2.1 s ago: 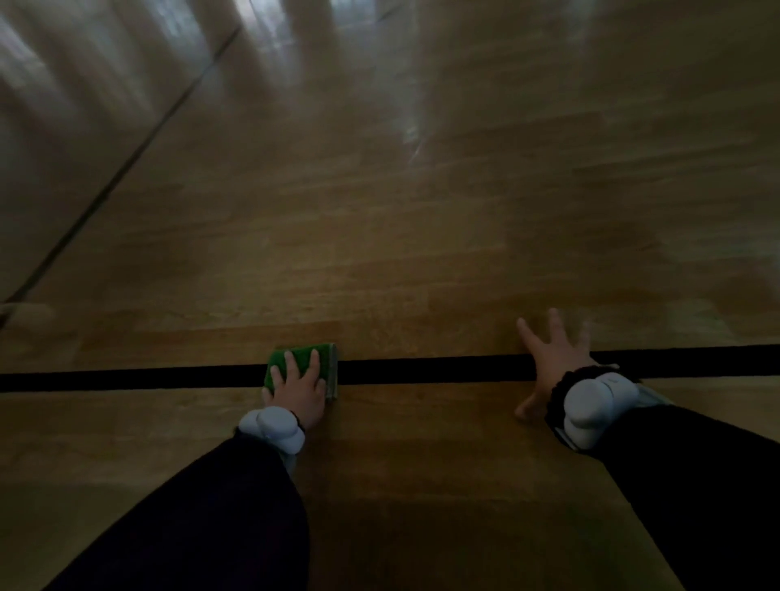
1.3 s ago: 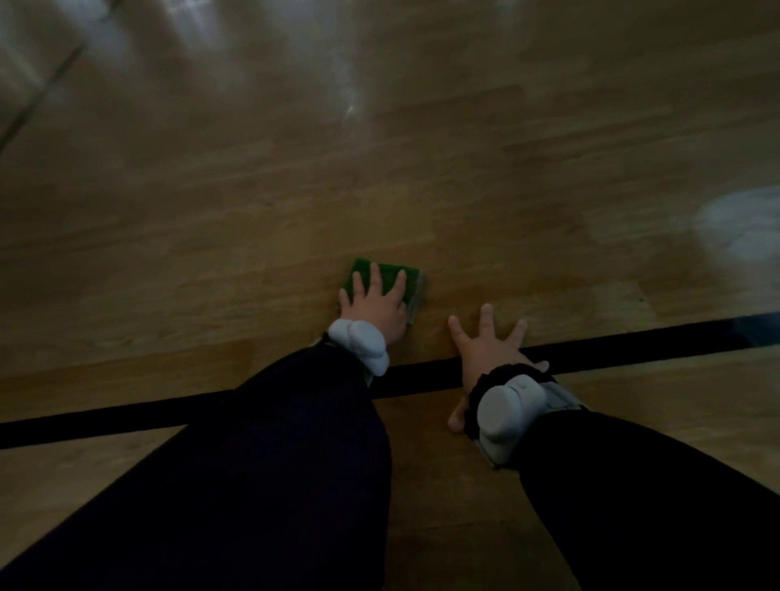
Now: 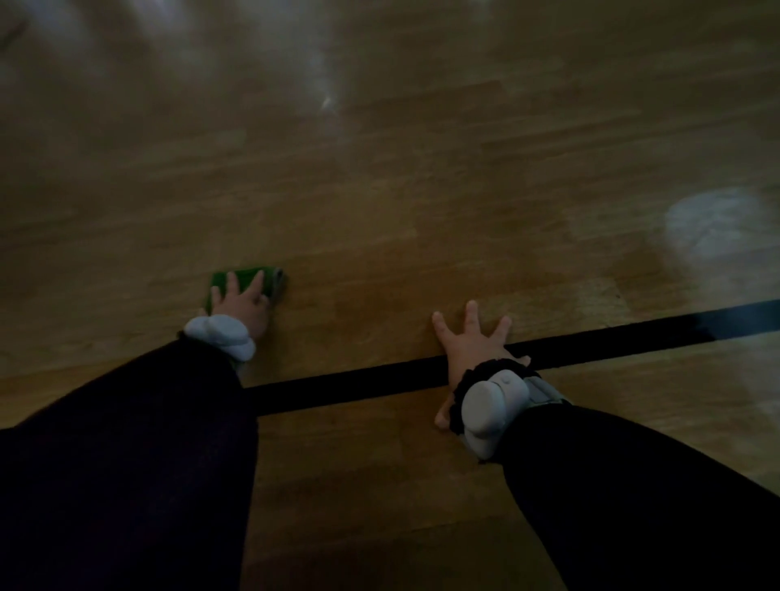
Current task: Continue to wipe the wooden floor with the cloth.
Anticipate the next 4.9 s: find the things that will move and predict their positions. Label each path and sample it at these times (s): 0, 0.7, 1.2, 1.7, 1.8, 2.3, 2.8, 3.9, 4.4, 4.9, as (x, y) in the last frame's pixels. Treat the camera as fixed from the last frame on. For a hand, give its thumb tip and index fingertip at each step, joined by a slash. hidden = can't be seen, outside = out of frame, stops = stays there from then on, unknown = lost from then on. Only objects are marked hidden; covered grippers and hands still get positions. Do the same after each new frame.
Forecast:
green folded cloth: (247, 289) (254, 408) outside outside outside outside (118, 484) outside outside outside
left hand: (264, 294)/(263, 274) (262, 436)/(285, 395) outside/(74, 567) outside outside outside (129, 497)/(130, 441) outside outside outside
right hand: (448, 397)/(431, 311) (444, 394)/(452, 364) (324, 435)/(331, 408) (145, 534)/(171, 483) (127, 524)/(159, 470) (109, 525)/(153, 480) (96, 509)/(129, 497) outside outside outside

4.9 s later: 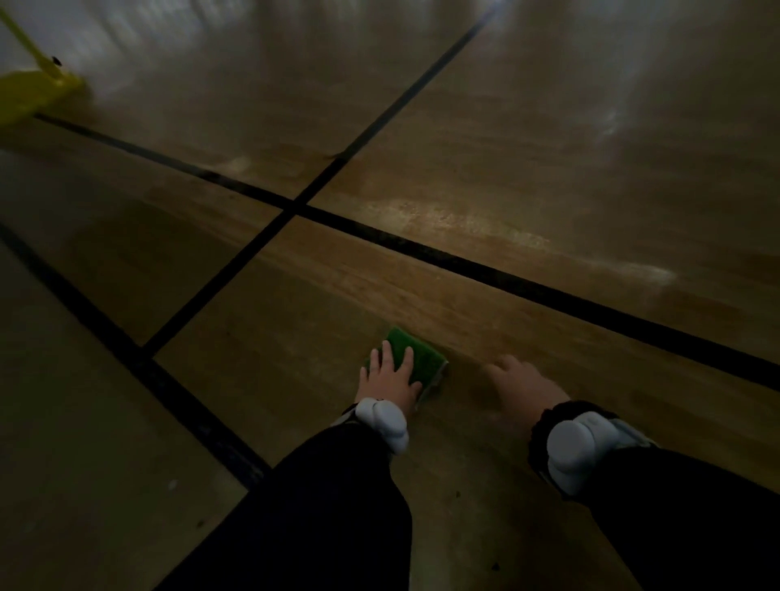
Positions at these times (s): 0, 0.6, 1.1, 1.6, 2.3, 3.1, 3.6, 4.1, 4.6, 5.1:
green folded cloth: (408, 362) (423, 337) (427, 285) (428, 261) (507, 270) (459, 260) (406, 260) (469, 280) (488, 327) (507, 393)
left hand: (417, 380)/(409, 345) (441, 354)/(432, 321) (444, 298)/(434, 273) (450, 263)/(435, 248) (527, 285)/(522, 259) (478, 268)/(466, 248) (426, 262)/(410, 249) (489, 292)/(481, 269) (504, 351)/(501, 316) (485, 399)/(487, 387)
right hand: (490, 413)/(481, 368) (527, 423)/(536, 339) (537, 357)/(551, 283) (547, 342)/(546, 281) (539, 330)/(550, 281) (536, 354)/(545, 281) (539, 352)/(547, 281) (539, 350)/(549, 288) (570, 345)/(570, 320) (578, 349)/(588, 340)

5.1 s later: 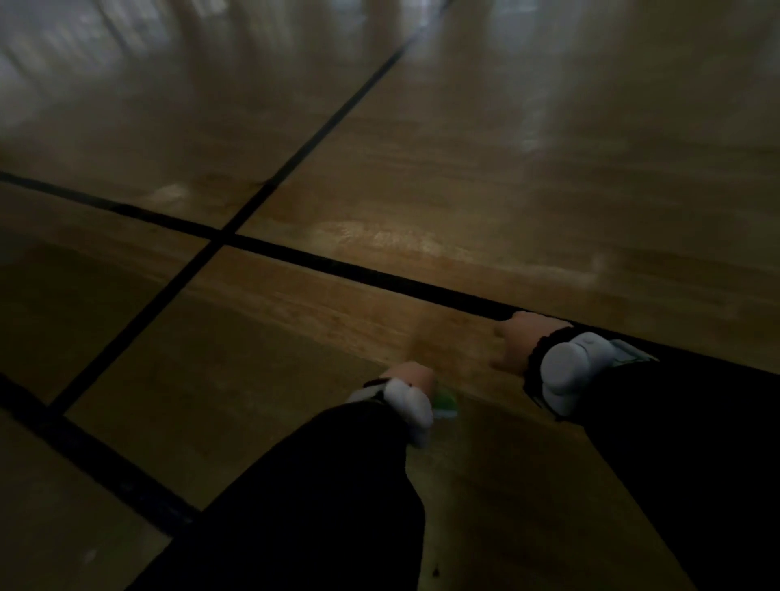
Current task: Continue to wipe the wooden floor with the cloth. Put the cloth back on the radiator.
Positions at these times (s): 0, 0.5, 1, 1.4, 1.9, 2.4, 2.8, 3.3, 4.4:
green folded cloth: (439, 401) outside hidden hidden hidden hidden hidden hidden hidden
left hand: (418, 411)/(421, 398) outside unknown
right hand: (494, 351)/(503, 342) outside unknown

